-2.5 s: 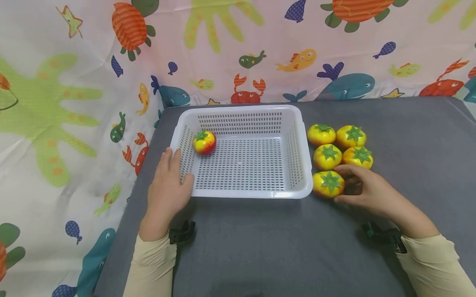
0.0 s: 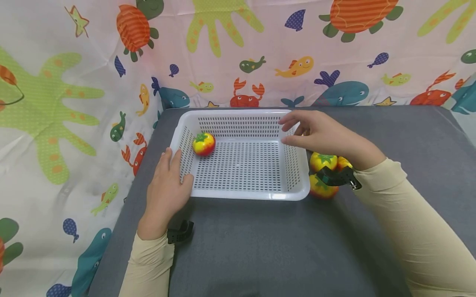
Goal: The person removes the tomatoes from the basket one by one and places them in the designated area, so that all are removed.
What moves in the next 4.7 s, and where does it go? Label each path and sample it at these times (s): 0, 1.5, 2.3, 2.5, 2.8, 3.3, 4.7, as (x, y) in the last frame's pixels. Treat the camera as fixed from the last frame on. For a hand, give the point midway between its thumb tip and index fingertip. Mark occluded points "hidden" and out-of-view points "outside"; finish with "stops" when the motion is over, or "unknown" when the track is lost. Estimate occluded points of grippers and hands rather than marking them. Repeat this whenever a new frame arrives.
right hand: (282, 136) (214, 132) (205, 134) (205, 136) (205, 138) (200, 142) (200, 147)

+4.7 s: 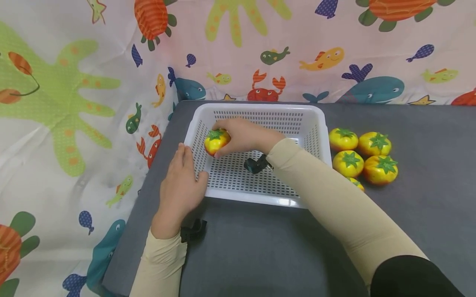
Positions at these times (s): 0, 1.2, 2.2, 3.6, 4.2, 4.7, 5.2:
yellow-red tomato with green top: (217, 143) (233, 150) (250, 150) (336, 162) (376, 176) (396, 195) hidden
right hand: (216, 144) (233, 151) (250, 151) (337, 162) (377, 178) (394, 196) unknown

